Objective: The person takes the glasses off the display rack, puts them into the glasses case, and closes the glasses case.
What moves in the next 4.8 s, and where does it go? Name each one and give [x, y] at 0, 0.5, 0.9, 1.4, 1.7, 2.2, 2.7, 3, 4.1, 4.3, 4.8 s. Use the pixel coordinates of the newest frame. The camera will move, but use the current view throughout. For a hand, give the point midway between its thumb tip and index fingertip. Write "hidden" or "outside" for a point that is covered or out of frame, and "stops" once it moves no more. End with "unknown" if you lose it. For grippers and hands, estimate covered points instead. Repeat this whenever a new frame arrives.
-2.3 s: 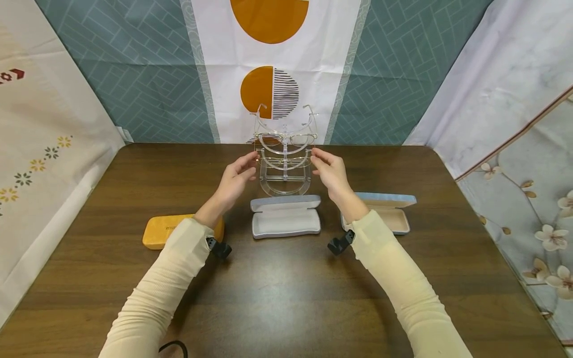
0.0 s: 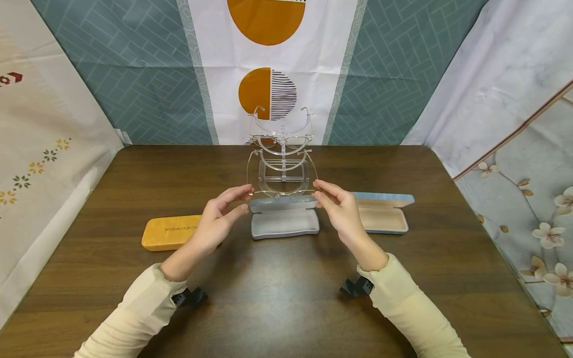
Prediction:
thin metal-framed glasses: [283, 196] [282, 209] [281, 220] [279, 231] [278, 237] [281, 240] [283, 237] [284, 238] [283, 231] stops
left hand: [247, 197] [245, 210] [242, 224] [240, 233] [240, 240] [243, 244] [246, 240] [249, 242] [250, 233] stops
right hand: [313, 187] [314, 202] [312, 211] [307, 223] [307, 231] [310, 236] [310, 231] [313, 231] [313, 220] [312, 222] [310, 226]

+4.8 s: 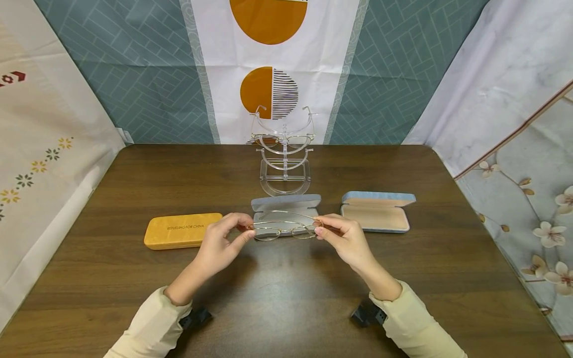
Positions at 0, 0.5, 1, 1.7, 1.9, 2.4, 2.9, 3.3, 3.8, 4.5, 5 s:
thin metal-framed glasses: [286, 232] [286, 232] [289, 229] [290, 227] [289, 225] [288, 220] stops
left hand: [251, 231] [252, 230] [260, 233] [263, 232] [261, 230] [261, 227] [259, 225] [260, 225] [262, 225] [261, 224] [250, 225]

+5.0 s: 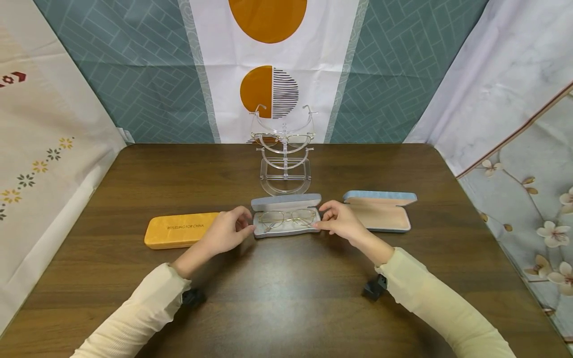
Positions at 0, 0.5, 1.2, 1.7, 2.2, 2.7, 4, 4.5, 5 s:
left hand: [250, 224] [246, 205] [254, 195] [259, 201] [260, 202] [260, 205] [260, 214] [259, 221] [257, 216]
right hand: [315, 217] [317, 206] [313, 192] [311, 195] [311, 198] [310, 201] [312, 212] stops

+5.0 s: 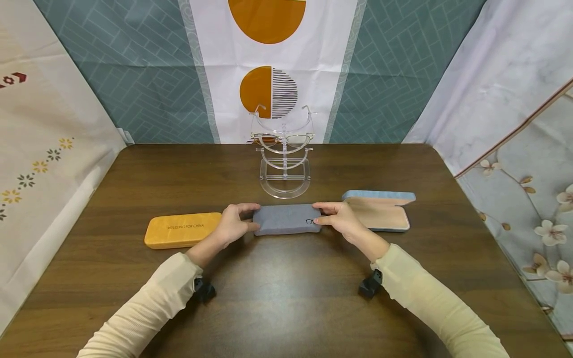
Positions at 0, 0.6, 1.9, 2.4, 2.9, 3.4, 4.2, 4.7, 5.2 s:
thin gold-framed glasses: [284, 137] [284, 137] [283, 138] [283, 134] [285, 141] [285, 155] [286, 176] [285, 191] [284, 206]
left hand: [257, 216] [245, 180] [251, 148] [250, 142] [249, 153] [251, 166] [248, 183] [246, 198] [247, 209]
right hand: [311, 212] [309, 182] [304, 144] [307, 140] [312, 148] [315, 160] [318, 179] [318, 195] [316, 208]

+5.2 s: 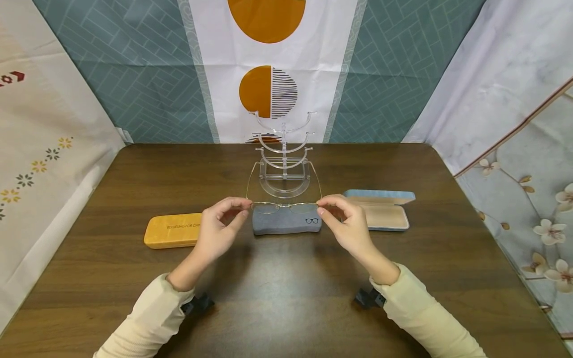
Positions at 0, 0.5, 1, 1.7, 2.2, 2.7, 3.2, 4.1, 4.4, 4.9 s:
thin gold-framed glasses: [284, 206] [284, 216] [286, 221] stops
left hand: [246, 209] [247, 219] [252, 226] [252, 226] [253, 227] [255, 227] [256, 228] [253, 227] [252, 227] [254, 220]
right hand: [316, 208] [314, 216] [315, 221] [314, 222] [314, 222] [316, 215] [316, 213] [313, 218] stops

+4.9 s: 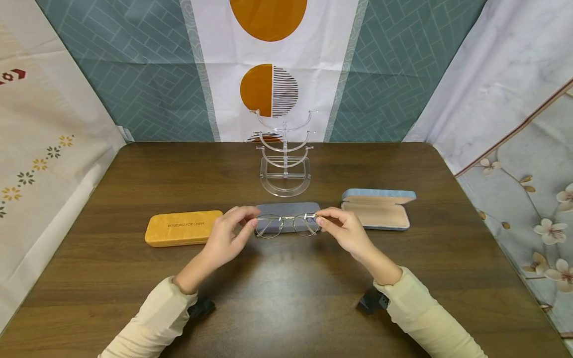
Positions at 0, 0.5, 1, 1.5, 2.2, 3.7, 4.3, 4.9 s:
thin gold-framed glasses: [286, 223] [289, 221] [291, 217] [301, 216] [324, 217] [364, 213] [372, 211] [375, 210]
left hand: [255, 219] [265, 228] [266, 226] [278, 223] [299, 223] [340, 219] [348, 213] [347, 215]
right hand: [313, 219] [315, 218] [315, 218] [323, 221] [344, 221] [383, 217] [392, 215] [392, 216]

